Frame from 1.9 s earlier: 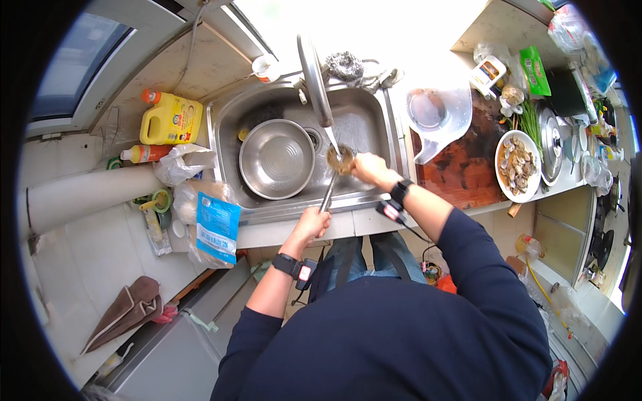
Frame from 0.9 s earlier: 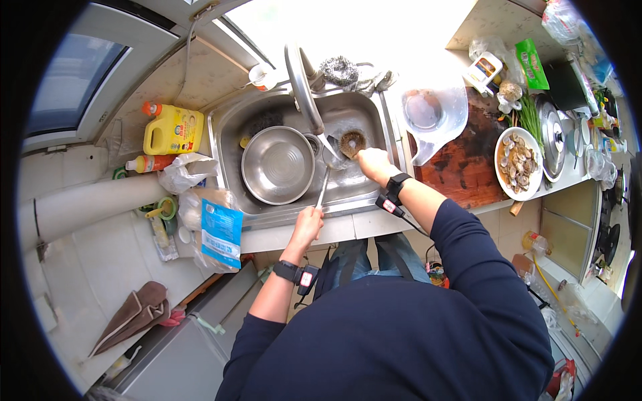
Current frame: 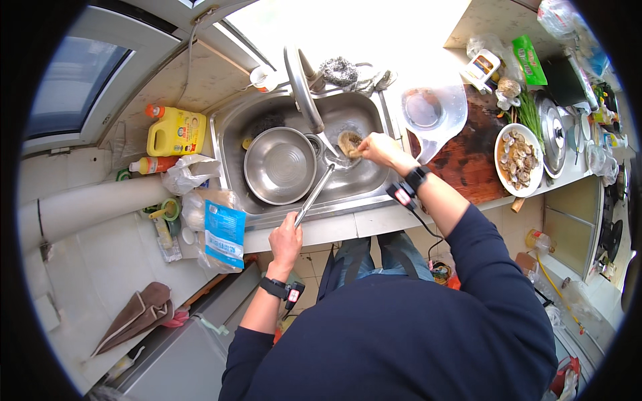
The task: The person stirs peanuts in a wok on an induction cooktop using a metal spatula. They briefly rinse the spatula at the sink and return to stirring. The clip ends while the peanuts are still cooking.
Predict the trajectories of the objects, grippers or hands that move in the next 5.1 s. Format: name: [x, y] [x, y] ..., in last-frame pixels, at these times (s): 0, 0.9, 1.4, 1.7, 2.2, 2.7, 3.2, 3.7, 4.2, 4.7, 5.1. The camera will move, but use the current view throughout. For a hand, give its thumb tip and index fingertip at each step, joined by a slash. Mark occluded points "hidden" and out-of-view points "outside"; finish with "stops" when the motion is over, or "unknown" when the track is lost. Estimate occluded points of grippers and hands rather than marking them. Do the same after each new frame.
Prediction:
metal spatula: [327, 174] [333, 180] [332, 180] [332, 178] [325, 179] [334, 178] [323, 180] [320, 179] [416, 232] [611, 211] [622, 248]
wooden scrub brush: [350, 144] [343, 153] [349, 141] [349, 145] [365, 165] [362, 172] [362, 172] [362, 172] hidden hidden hidden
left hand: [300, 223]/[298, 216] [297, 225]/[297, 213] [296, 232]/[296, 217] [297, 227]/[297, 215] [311, 223]/[312, 220] [322, 225]/[317, 214] [312, 232]/[306, 220] [315, 243]/[308, 231] [414, 265]/[417, 271] [597, 217]/[588, 234] [618, 241]/[609, 251]
right hand: [364, 158]/[361, 153] [359, 162]/[352, 159] [362, 154]/[354, 153] [363, 162]/[353, 161] [378, 181]/[380, 182] [321, 106]/[302, 99] [327, 108]/[312, 105] [373, 140]/[357, 124] [513, 259]/[508, 251] [594, 232]/[588, 233] [613, 246]/[611, 243]

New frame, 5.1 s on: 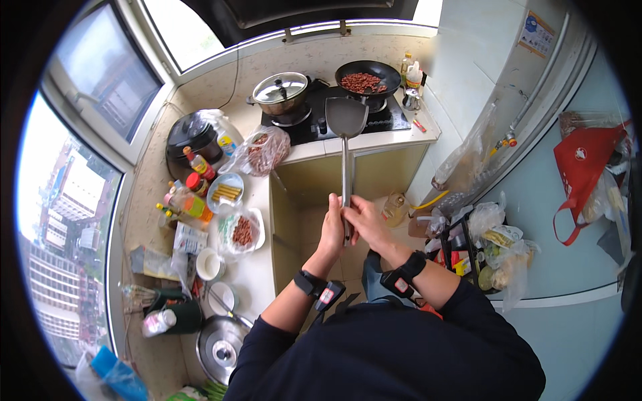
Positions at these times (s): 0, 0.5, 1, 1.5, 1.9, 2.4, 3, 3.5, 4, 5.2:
metal spatula: [346, 155] [378, 74] [377, 80] [380, 68] [392, 69] [375, 69] [379, 72] [390, 68] [379, 65] [385, 74]
left hand: [330, 195]/[355, 212] [356, 132]/[358, 138] [366, 112]/[369, 119] [371, 117]/[368, 121] [370, 117]/[369, 121] [353, 88]/[349, 78] [322, 23]/outside [328, 45]/[321, 34] [368, 113]/[372, 119] [366, 115]/[369, 119]
right hand: [342, 207]/[340, 210] [395, 93]/[395, 88] [400, 83]/[396, 78] [393, 75]/[393, 73] [414, 68]/[408, 66] [389, 73]/[386, 70] [396, 70]/[396, 70] [415, 64]/[411, 63] [395, 72]/[394, 70] [405, 67]/[403, 67]

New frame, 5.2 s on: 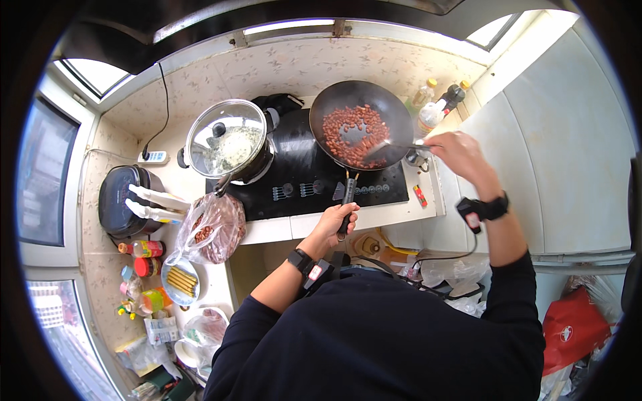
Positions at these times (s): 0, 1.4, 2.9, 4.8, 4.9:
metal spatula: [399, 147] [371, 152] [371, 152] [387, 109] [384, 131]
right hand: [436, 148]/[432, 143] [396, 189]/[398, 181] [414, 184]/[416, 183] [409, 135]/[406, 126] [416, 145]/[411, 137]

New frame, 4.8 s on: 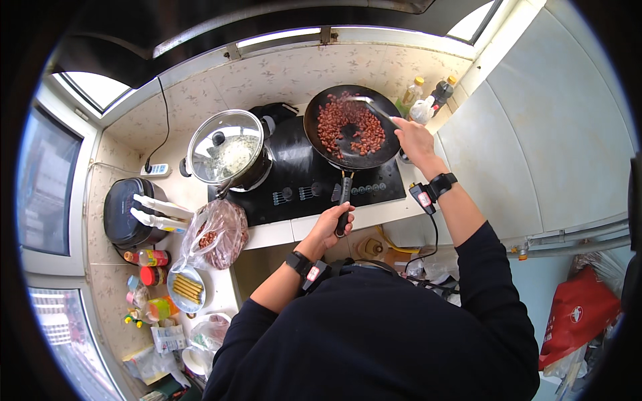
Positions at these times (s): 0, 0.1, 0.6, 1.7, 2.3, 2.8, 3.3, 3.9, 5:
metal spatula: [376, 108] [375, 130] [403, 115] [376, 116] [381, 141] [391, 139] [396, 127] [361, 132] [394, 146]
batch of red peanuts: [349, 125] [349, 128] [350, 137] [337, 128] [333, 131] [345, 122] [337, 128] [347, 144] [353, 132]
right hand: [399, 132]/[396, 123] [406, 141]/[402, 133] [444, 130]/[436, 129] [405, 120]/[404, 119] [406, 132]/[400, 134] [421, 129]/[416, 131] [428, 123]/[423, 121] [414, 131]/[398, 127] [433, 144]/[426, 139]

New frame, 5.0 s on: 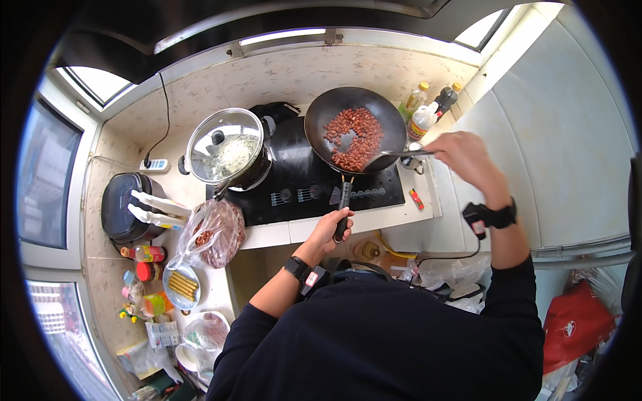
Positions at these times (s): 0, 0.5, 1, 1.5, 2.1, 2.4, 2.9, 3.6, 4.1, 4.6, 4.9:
metal spatula: [395, 153] [375, 134] [372, 118] [395, 146] [379, 121] [394, 152] [367, 131] [361, 117] [392, 151] [383, 139] [385, 143]
right hand: [435, 153]/[429, 147] [411, 146]/[403, 138] [404, 138]/[398, 126] [444, 151]/[429, 144] [411, 136]/[400, 130] [436, 153]/[425, 144] [407, 144]/[396, 135] [395, 135]/[388, 124] [435, 150]/[422, 146] [424, 143]/[411, 138] [425, 147]/[414, 139]

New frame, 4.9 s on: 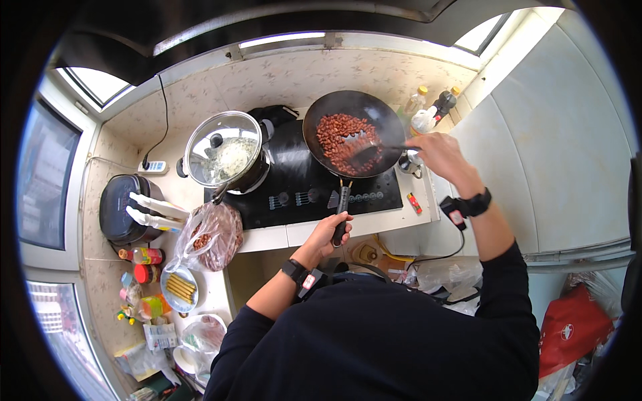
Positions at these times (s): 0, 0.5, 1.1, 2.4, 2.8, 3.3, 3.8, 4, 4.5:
metal spatula: [383, 147] [384, 147] [362, 116] [380, 147] [366, 137] [375, 121] [385, 147] [404, 154] [378, 128]
right hand: [423, 151]/[413, 143] [427, 155]/[415, 144] [392, 134]/[385, 122] [423, 148]/[411, 141] [407, 153]/[395, 142] [408, 137]/[404, 127] [437, 151]/[421, 144] [447, 156]/[433, 149] [411, 140]/[401, 132]

